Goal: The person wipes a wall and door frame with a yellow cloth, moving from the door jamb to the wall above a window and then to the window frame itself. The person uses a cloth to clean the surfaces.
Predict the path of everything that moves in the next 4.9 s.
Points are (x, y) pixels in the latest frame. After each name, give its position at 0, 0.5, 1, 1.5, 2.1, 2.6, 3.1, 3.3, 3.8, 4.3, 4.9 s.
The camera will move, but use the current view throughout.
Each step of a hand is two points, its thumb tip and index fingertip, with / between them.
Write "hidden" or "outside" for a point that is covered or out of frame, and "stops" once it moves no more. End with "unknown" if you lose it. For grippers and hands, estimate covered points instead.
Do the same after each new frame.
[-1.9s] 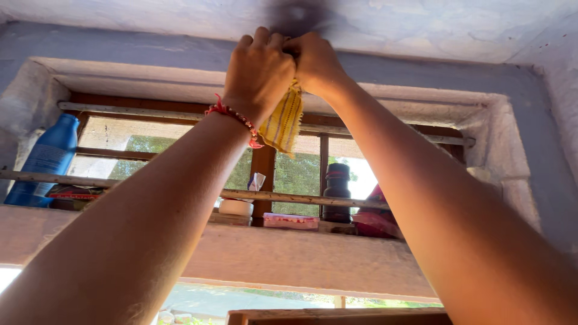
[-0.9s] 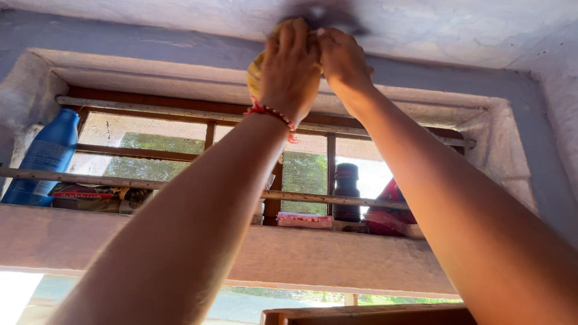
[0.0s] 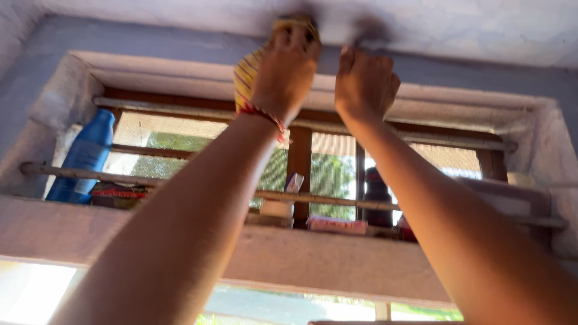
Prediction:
yellow striped cloth: (257, 65) (285, 42) (256, 30) (195, 14) (136, 7) outside (13, 12) outside outside outside outside
left hand: (305, 62)/(313, 43) (294, 69)/(305, 53) (267, 58)/(278, 43) (198, 46)/(207, 32) (144, 39)/(152, 19) (79, 23)/outside (76, 27)/(68, 8) (52, 36)/outside (50, 61)/(19, 35) (43, 37)/(31, 16) (18, 70)/outside
right hand: (344, 45)/(347, 63) (334, 75)/(341, 64) (286, 58)/(293, 51) (230, 51)/(235, 29) (175, 44)/(174, 21) (146, 47)/(156, 21) (106, 35)/outside (98, 32)/(93, 0) (102, 38)/(100, 12) (97, 25)/(98, 11) (105, 44)/(102, 30)

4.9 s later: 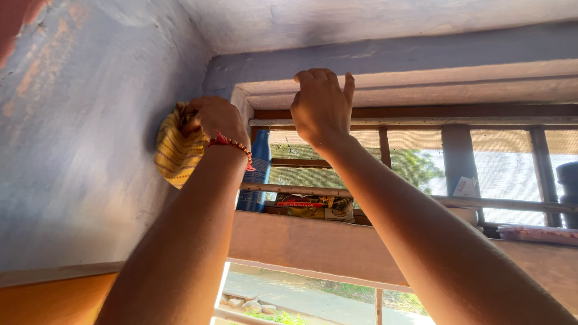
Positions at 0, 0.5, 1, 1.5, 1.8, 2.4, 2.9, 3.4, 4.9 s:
yellow striped cloth: (178, 146) (171, 193) (183, 160) (168, 161) (136, 171) hidden hidden hidden hidden
left hand: (222, 122)/(203, 107) (222, 169)/(209, 165) (232, 125)/(221, 119) (242, 90)/(224, 84) (242, 68)/(230, 67) unknown
right hand: (307, 91)/(299, 79) (314, 96)/(305, 85) (322, 102)/(308, 86) (324, 94)/(310, 72) (314, 91)/(306, 53) unknown

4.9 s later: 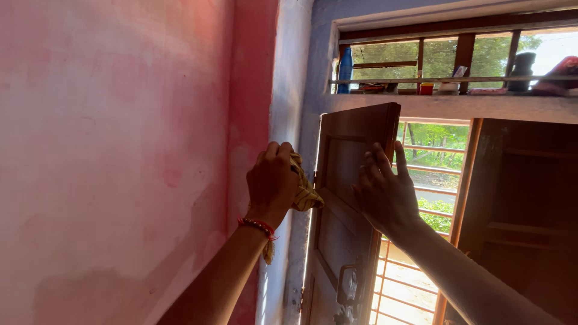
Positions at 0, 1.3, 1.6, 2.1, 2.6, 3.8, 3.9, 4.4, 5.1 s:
yellow striped cloth: (301, 188) (367, 226) (370, 225) (373, 222) (377, 222) (377, 245) stops
brown wooden window shutter: (348, 221) (364, 218) (369, 215) (373, 214) (375, 212) (364, 210) (363, 211) (361, 210) (360, 205)
dark brown wooden window shutter: (519, 217) (519, 217) (519, 217) (552, 218) (557, 221) (544, 216) (544, 216) (551, 215) (566, 212)
left hand: (288, 169)/(289, 155) (374, 203)/(383, 195) (386, 202)/(390, 192) (388, 195)/(401, 178) (396, 194)/(404, 175) (390, 207)/(410, 189) (389, 209)/(409, 190) (389, 210)/(408, 193) (387, 210)/(403, 193)
right hand: (355, 187)/(368, 167) (464, 232)/(437, 210) (465, 232)/(443, 212) (468, 233)/(445, 217) (465, 238)/(470, 239) (469, 225)/(474, 240) (469, 225)/(472, 239) (461, 226)/(466, 235) (441, 222)/(431, 203)

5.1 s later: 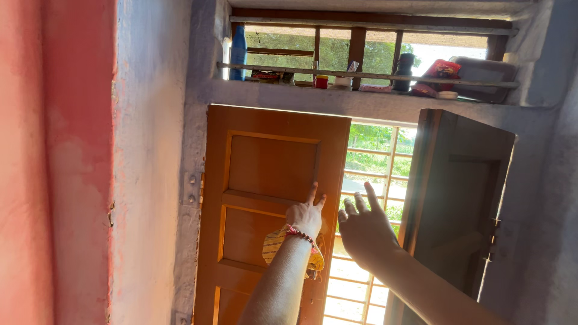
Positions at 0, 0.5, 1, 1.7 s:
yellow striped cloth: (294, 251) (301, 248) (311, 235) (238, 184)
brown wooden window shutter: (269, 217) (276, 220) (308, 218) (308, 218)
left hand: (305, 215)/(322, 195) (311, 207)/(322, 192) (307, 189)/(303, 187) (248, 172)/(241, 130)
right hand: (351, 231)/(343, 210) (344, 226)/(335, 205) (312, 227)/(323, 191) (249, 162)/(245, 150)

